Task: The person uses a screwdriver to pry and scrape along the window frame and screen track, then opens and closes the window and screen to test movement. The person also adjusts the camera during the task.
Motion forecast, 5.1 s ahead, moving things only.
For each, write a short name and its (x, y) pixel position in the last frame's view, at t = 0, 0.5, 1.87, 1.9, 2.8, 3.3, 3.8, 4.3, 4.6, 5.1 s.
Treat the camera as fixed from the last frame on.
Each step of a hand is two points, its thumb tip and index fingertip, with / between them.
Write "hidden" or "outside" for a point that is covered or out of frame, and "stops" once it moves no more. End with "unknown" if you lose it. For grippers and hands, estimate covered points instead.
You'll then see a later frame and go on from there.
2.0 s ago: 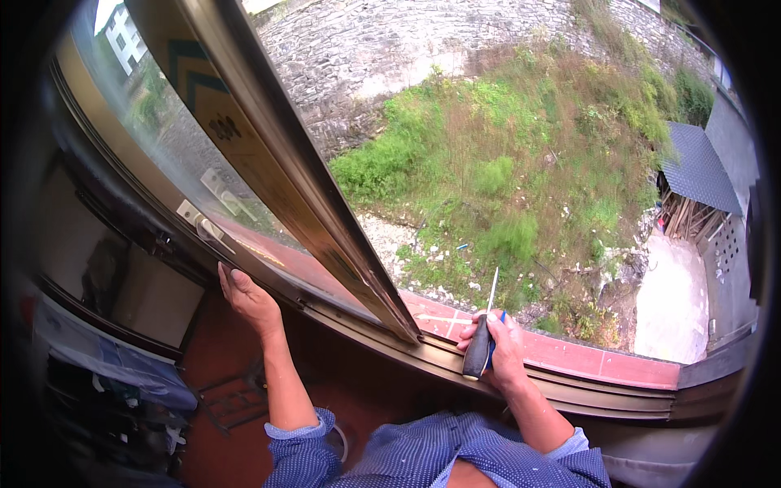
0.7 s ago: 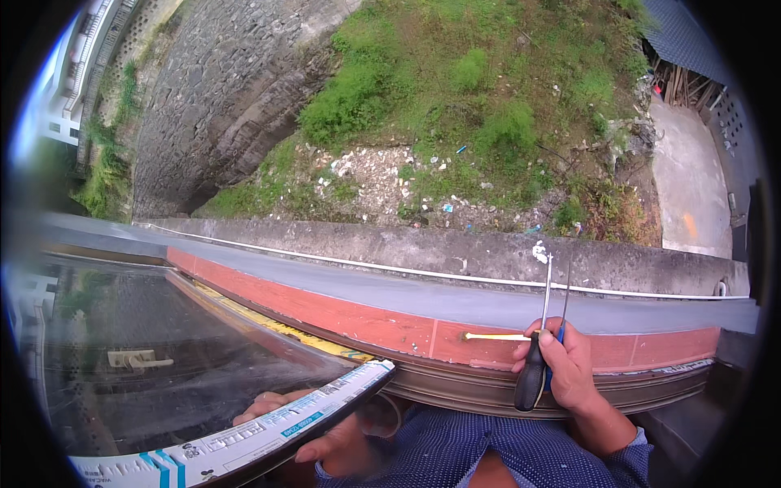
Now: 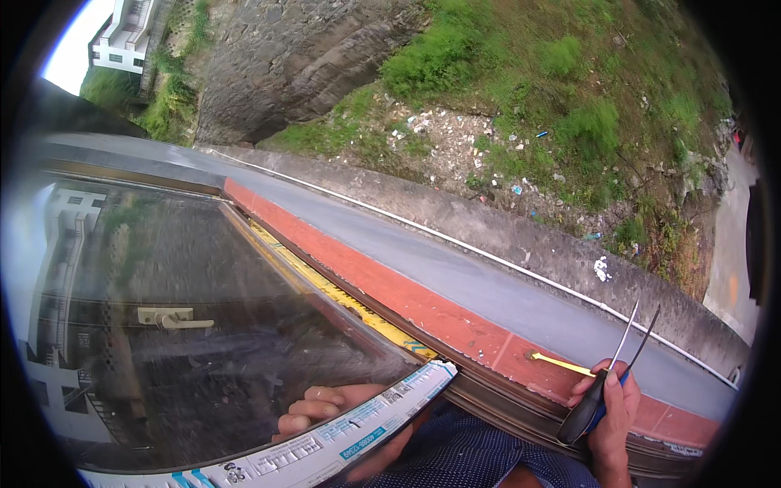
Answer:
black and yellow handled screwdriver: (600, 381) (598, 373) (569, 396) (565, 401) (616, 326) (635, 287) (631, 288) (620, 297) (615, 302) (617, 294)
putty knife with blue and orange handle: (624, 378) (620, 372) (585, 398) (582, 402) (626, 339) (642, 306) (638, 306) (627, 314) stops
left hand: (346, 487)/(261, 431) (355, 450)/(283, 417) unknown
right hand: (614, 370)/(598, 370) (611, 364)/(598, 361) (600, 356)/(588, 353) (599, 357)/(588, 352) (617, 303)/(610, 295) (651, 276)/(638, 268) (644, 273)/(629, 269) (636, 280)/(625, 275) stops

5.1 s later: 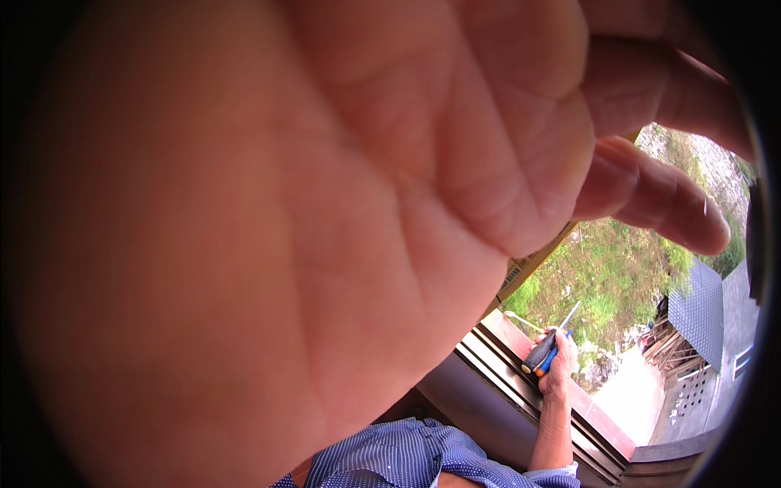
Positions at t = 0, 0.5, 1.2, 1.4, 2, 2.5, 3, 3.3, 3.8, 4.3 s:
black and yellow handled screwdriver: (547, 340) (546, 342) (548, 342) (543, 341) (519, 346) (508, 366) (518, 370) (519, 371) (517, 372) (508, 374)
putty knife with blue and orange handle: (550, 356) (550, 356) (550, 356) (547, 356) (532, 344) (523, 362) (531, 367) (533, 369) (530, 372) (513, 364)
left hand: (336, 100)/(482, 127) (356, 109)/(500, 142) (462, 167)/(534, 169) (528, 308)/(512, 235) (476, 294)/(451, 249) (461, 306)/(441, 259) (459, 294)/(388, 311) (458, 294)/(395, 305) (476, 323)/(429, 278) (506, 395)/(504, 348)
right hand: (560, 329)/(550, 330) (560, 330)/(551, 331) (557, 328)/(548, 330) (556, 329)/(547, 330) (523, 339)/(512, 343) (514, 358)/(500, 362) (523, 362)/(508, 366) (523, 366)/(510, 368) (518, 374)/(507, 367) (513, 374)/(502, 378)

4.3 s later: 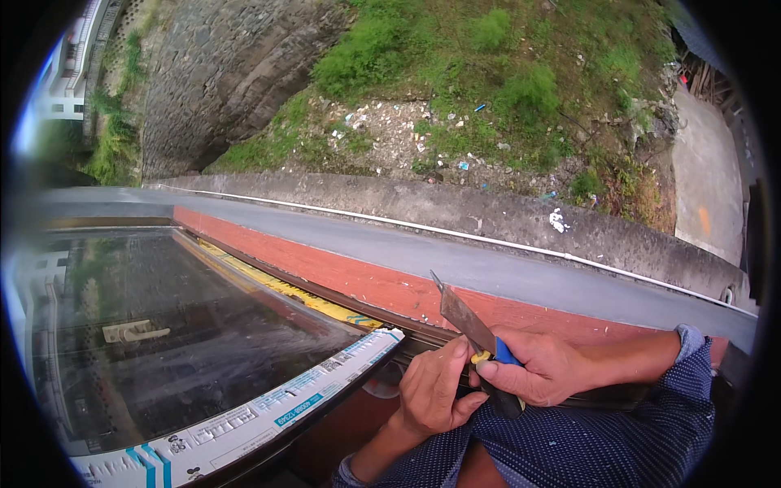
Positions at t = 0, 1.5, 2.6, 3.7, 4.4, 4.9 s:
black and yellow handled screwdriver: (483, 362) (468, 375) (485, 386) stops
putty knife with blue and orange handle: (491, 343) (463, 263) (400, 246) (393, 213) (390, 302) (326, 315)
left hand: (490, 388)/(457, 344) (461, 407)/(455, 369) (472, 409)/(470, 380) stops
right hand: (483, 371)/(482, 364) (481, 290)/(469, 252) (414, 303)/(415, 297) (405, 293)/(401, 285) (413, 289)/(408, 276) (364, 320)/(360, 293)

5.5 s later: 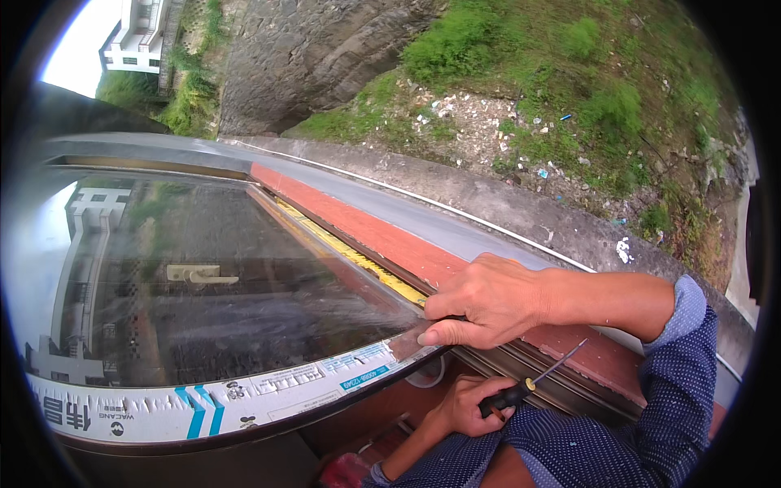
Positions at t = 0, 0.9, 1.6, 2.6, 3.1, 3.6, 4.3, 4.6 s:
black and yellow handled screwdriver: (527, 386) (531, 381) (530, 363) (527, 348) (505, 351) (479, 345) (478, 371) (484, 374)
putty knife with blue and orange handle: (430, 332) (358, 342) (239, 350) (324, 303) (438, 234) (527, 257) (518, 249) (505, 283)
left hand: (508, 405)/(514, 381) (510, 399)/(517, 376) (509, 385)/(517, 360) (514, 371)/(513, 348) (499, 378)/(493, 354) (479, 377)/(481, 352) (489, 391)/(476, 364) (494, 393)/(479, 366)
right hand: (421, 345)/(447, 325) (338, 362)/(389, 332) (217, 376)/(290, 331) (301, 339)/(324, 299) (440, 240)/(457, 256) (511, 257)/(511, 265) (499, 272)/(500, 243) (522, 300)/(503, 273)

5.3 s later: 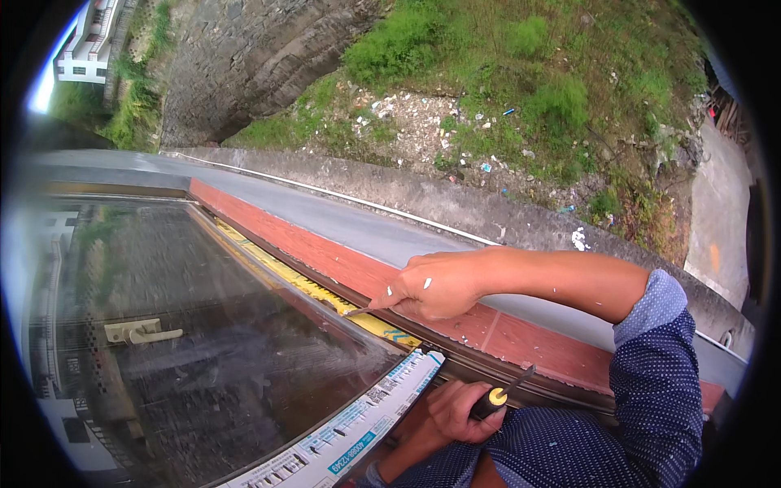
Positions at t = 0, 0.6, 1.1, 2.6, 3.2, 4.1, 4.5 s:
black and yellow handled screwdriver: (497, 396) (516, 395) stops
putty knife with blue and orange handle: (373, 307) (368, 305) (345, 299) (346, 186) (402, 292) (433, 337) (436, 335)
left hand: (505, 408)/(483, 384) (514, 406)/(498, 381) stops
right hand: (406, 307)/(373, 309) (402, 303)/(371, 308) (380, 303)/(348, 300) (350, 206)/(360, 213) (421, 297)/(384, 288) (480, 337)/(432, 338) (482, 349)/(415, 342)

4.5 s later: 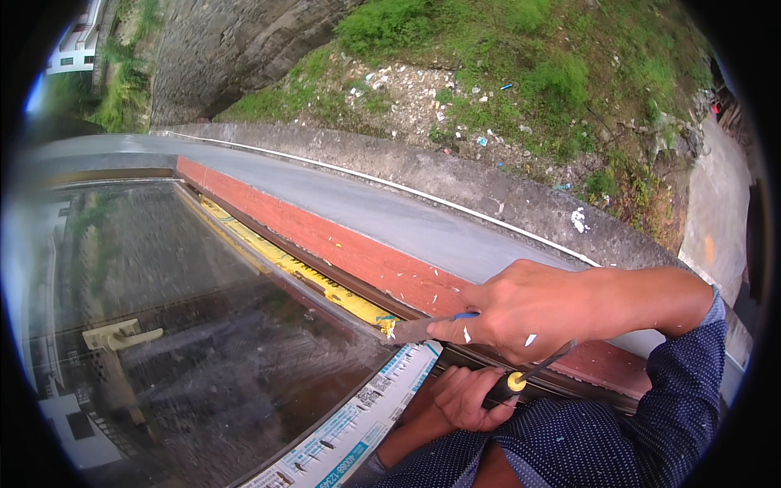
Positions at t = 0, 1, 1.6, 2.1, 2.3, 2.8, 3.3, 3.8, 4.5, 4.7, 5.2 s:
black and yellow handled screwdriver: (516, 382) (514, 383) (514, 384) (509, 374) (506, 368) (515, 319) (524, 345) (433, 344) (340, 315) (324, 290) (304, 261)
putty knife with blue and orange handle: (437, 325) (396, 295) (409, 304) (489, 274) (509, 290) (540, 263) (578, 321) (476, 373) (346, 317) (332, 286) (310, 262)
left hand: (514, 394)/(497, 368) (514, 395)/(497, 367) (512, 395)/(498, 369) (512, 389)/(495, 363) (510, 383)/(490, 359) (512, 342)/(494, 320) (521, 366)/(505, 345) (440, 366)/(419, 347) (350, 330)/(340, 316) (333, 306)/(325, 294) (311, 280)/(303, 266)
right hand: (486, 340)/(413, 332) (426, 298)/(401, 283) (457, 303)/(449, 294) (509, 287)/(489, 272) (529, 302)/(516, 287) (556, 278)/(552, 258) (561, 346)/(567, 324) (461, 384)/(464, 371) (338, 326)/(339, 318) (327, 299)/(327, 291) (301, 274)/(304, 261)

